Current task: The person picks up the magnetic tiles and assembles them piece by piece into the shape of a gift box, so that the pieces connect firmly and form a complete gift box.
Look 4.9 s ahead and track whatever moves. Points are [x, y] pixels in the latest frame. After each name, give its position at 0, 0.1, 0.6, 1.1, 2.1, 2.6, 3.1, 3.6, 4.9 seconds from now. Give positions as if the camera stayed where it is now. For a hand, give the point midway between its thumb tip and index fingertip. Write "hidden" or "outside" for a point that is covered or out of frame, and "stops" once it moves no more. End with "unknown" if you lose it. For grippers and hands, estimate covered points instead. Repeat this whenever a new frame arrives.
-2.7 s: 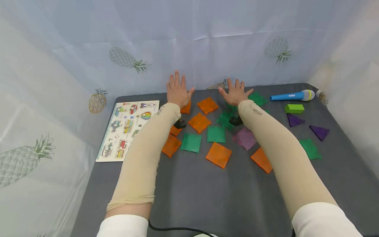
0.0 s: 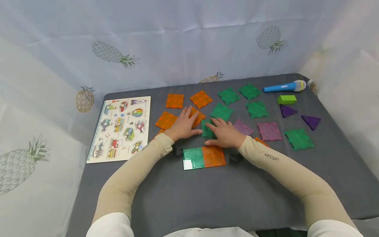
green square magnetic tile: [193, 159] [193, 159] [194, 167] [194, 162] [193, 163] [193, 163] [193, 163] [190, 167] [192, 157]
orange square magnetic tile: [214, 156] [214, 156] [213, 163] [214, 160] [214, 161] [214, 161] [214, 161] [211, 168] [212, 157]
orange square magnetic tile: [197, 117] [197, 117] [191, 145] [193, 142] [193, 143] [193, 143] [193, 143] [191, 147] [191, 138]
green square magnetic tile: [208, 129] [208, 129] [209, 143] [208, 140] [209, 142] [209, 142] [209, 142] [211, 147] [209, 137]
orange square magnetic tile: [166, 121] [166, 121] [166, 121] [166, 121] [192, 125] [193, 126] [189, 127] [191, 129] [189, 121]
green square magnetic tile: [222, 112] [222, 112] [222, 112] [222, 112] [203, 124] [204, 126] [207, 125] [209, 129] [206, 121]
orange square magnetic tile: [160, 132] [160, 132] [160, 132] [160, 132] [160, 132] [160, 132] [165, 132] [169, 132] hidden
purple square magnetic tile: [243, 128] [243, 128] [243, 128] [243, 128] hidden hidden [235, 132] [222, 130] [218, 122]
left hand: [201, 124] [200, 126] [192, 166] [196, 160] [196, 133] [197, 136] unknown
right hand: [205, 134] [206, 138] [210, 155] [209, 151] [207, 135] [207, 138] [239, 135] [222, 137] [215, 127]

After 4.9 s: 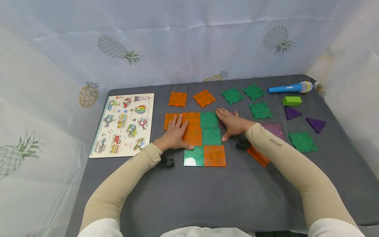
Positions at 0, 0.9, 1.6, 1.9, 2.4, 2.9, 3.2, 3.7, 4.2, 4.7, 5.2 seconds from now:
purple square magnetic tile: [221, 121] hidden [229, 118] stops
orange square magnetic tile: [178, 99] [181, 98] [179, 125] [178, 138] [172, 133] [172, 138] [172, 138] [172, 138] [172, 138] [172, 138] [178, 137]
orange square magnetic tile: [204, 98] [202, 97] [228, 132] [229, 135] [228, 136] [232, 140] stops
green square magnetic tile: [233, 96] [233, 96] hidden hidden hidden [208, 98] [196, 106] stops
green square magnetic tile: [253, 92] [253, 92] [253, 92] [253, 92] [253, 92] [253, 92] [253, 92] [231, 98] [209, 105] stops
right hand: [218, 126] [204, 98] [229, 134] [231, 143] [225, 132] [207, 107] [196, 121] unknown

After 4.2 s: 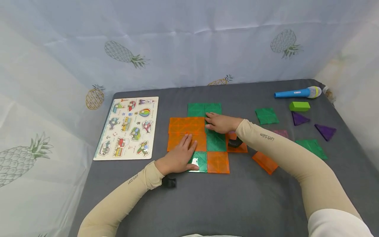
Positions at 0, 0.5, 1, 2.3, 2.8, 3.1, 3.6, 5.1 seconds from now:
orange square magnetic tile: [178, 126] [178, 126] [179, 125] [187, 119] stops
purple square magnetic tile: [233, 123] [233, 123] [233, 123] [233, 123] [231, 124] [232, 122] [217, 125] [213, 122]
orange square magnetic tile: [175, 142] [175, 142] [181, 140] [186, 136] stops
orange square magnetic tile: [237, 146] [237, 146] [237, 146] [237, 146] [237, 145] [238, 144] [221, 143] [220, 143]
left hand: [198, 156] [198, 156] [183, 133] [191, 121] [186, 125] stops
right hand: [206, 120] [209, 127] [206, 120] [203, 118] [229, 119] [230, 114] [223, 116] [219, 131]

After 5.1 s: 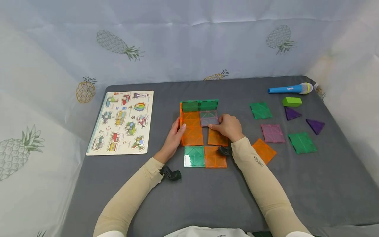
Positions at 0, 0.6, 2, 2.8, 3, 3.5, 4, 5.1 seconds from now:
purple square magnetic tile: [209, 118] [209, 118] [209, 118] [209, 118] [209, 118] [207, 119] [210, 118] [227, 117]
orange square magnetic tile: [217, 137] [212, 134] [217, 132] [230, 130] [228, 133] stops
right hand: [215, 126] [219, 140] [224, 134] [237, 132] [228, 122] [214, 107] [218, 108] [233, 111]

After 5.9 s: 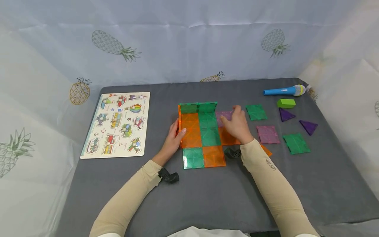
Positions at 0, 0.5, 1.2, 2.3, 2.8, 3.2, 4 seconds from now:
green square magnetic tile: [194, 158] [194, 158] [194, 158] [192, 157] [193, 145] [193, 144] [193, 140]
orange square magnetic tile: [214, 157] [214, 157] [214, 157] [207, 158] [215, 142] [215, 141] [214, 137]
orange square magnetic tile: [192, 138] [192, 138] [192, 138] [192, 138] [192, 138] [192, 134] [191, 130]
green square magnetic tile: [211, 137] [211, 137] [211, 137] [211, 137] [211, 137] [212, 132] [211, 127]
purple square magnetic tile: [224, 118] [226, 118] [219, 112] [219, 112] [219, 112] [219, 112] [217, 108]
orange square magnetic tile: [228, 137] [225, 136] [223, 133] [223, 129] [223, 129] [223, 127] [222, 123]
right hand: [229, 112] [230, 116] [227, 113] [203, 160] [220, 130] [217, 139] [218, 142]

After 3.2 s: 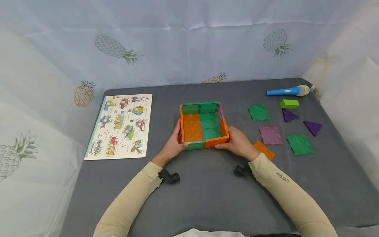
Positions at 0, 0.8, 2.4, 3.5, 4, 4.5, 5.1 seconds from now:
green square magnetic tile: [195, 145] [194, 141] [192, 137] stops
green square magnetic tile: [259, 113] [259, 113] hidden [188, 105] stops
purple square magnetic tile: [271, 135] [271, 135] [271, 135] [271, 135] [271, 135] [271, 133] [267, 120]

